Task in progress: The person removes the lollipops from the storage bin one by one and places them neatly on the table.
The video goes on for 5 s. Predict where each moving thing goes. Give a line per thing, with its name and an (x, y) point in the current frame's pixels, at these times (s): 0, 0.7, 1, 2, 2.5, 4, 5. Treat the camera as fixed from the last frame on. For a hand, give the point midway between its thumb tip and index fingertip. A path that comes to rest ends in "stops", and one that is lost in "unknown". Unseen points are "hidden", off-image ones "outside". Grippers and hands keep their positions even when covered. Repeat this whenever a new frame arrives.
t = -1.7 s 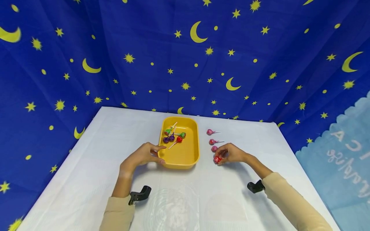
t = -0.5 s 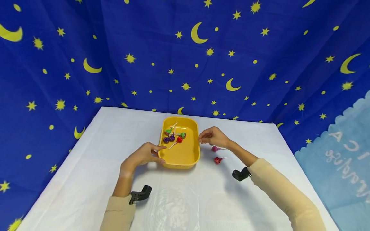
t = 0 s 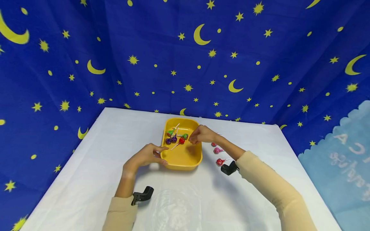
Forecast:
red lollipop: (182, 141) (181, 141) (179, 139) (178, 139) (178, 140) (201, 139) (214, 151)
right hand: (188, 140) (184, 145) (183, 142) (178, 141) (177, 142) (200, 141) (213, 154)

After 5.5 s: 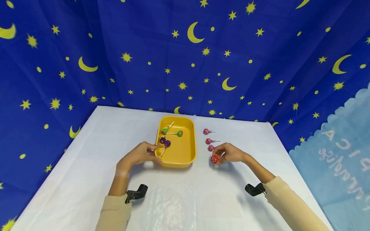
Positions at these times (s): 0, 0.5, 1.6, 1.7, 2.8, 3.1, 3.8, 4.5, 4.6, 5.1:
red lollipop: (214, 159) (218, 166) (217, 171) stops
right hand: (214, 161) (216, 168) (216, 172) (217, 171) (204, 148) (192, 142) (174, 146) (169, 144) (168, 145) (166, 146)

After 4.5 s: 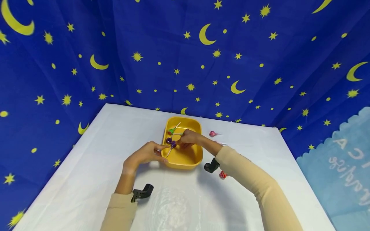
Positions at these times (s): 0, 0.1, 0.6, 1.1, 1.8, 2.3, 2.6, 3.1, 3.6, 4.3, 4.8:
purple lollipop: (173, 144) (173, 144) (173, 146) (175, 146) (181, 134) (199, 123) (214, 122) (225, 124) (229, 130) (233, 135) (234, 136)
right hand: (176, 145) (175, 145) (172, 147) (174, 147) (180, 134) (197, 123) (210, 122) (223, 124) (227, 130) (231, 136) (230, 133)

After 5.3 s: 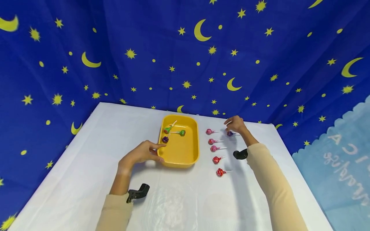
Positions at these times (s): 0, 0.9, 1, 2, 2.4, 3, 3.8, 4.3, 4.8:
right hand: (224, 127) (182, 126) (178, 128) (170, 137) (170, 136) (166, 137) (164, 143) stops

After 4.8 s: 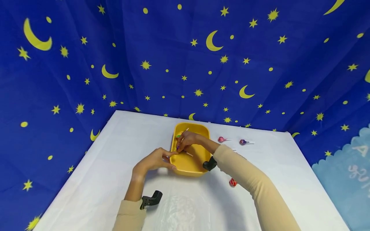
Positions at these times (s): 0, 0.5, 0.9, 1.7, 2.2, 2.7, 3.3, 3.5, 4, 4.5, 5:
purple lollipop: (178, 146) (185, 139) (192, 134) (208, 132) (222, 134) (234, 140) (242, 149) (244, 151) stops
right hand: (177, 150) (182, 141) (189, 135) (205, 133) (219, 136) (232, 140) (241, 150) (244, 153) (245, 152) (245, 149) (231, 140)

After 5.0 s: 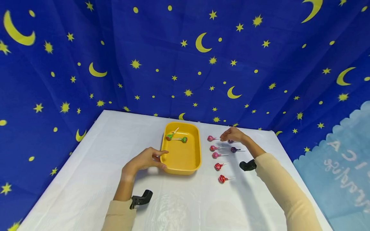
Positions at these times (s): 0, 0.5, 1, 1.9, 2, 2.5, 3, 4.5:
right hand: (220, 139) (200, 135) (189, 134) (184, 129) (183, 128) (176, 128) (171, 131) (169, 135)

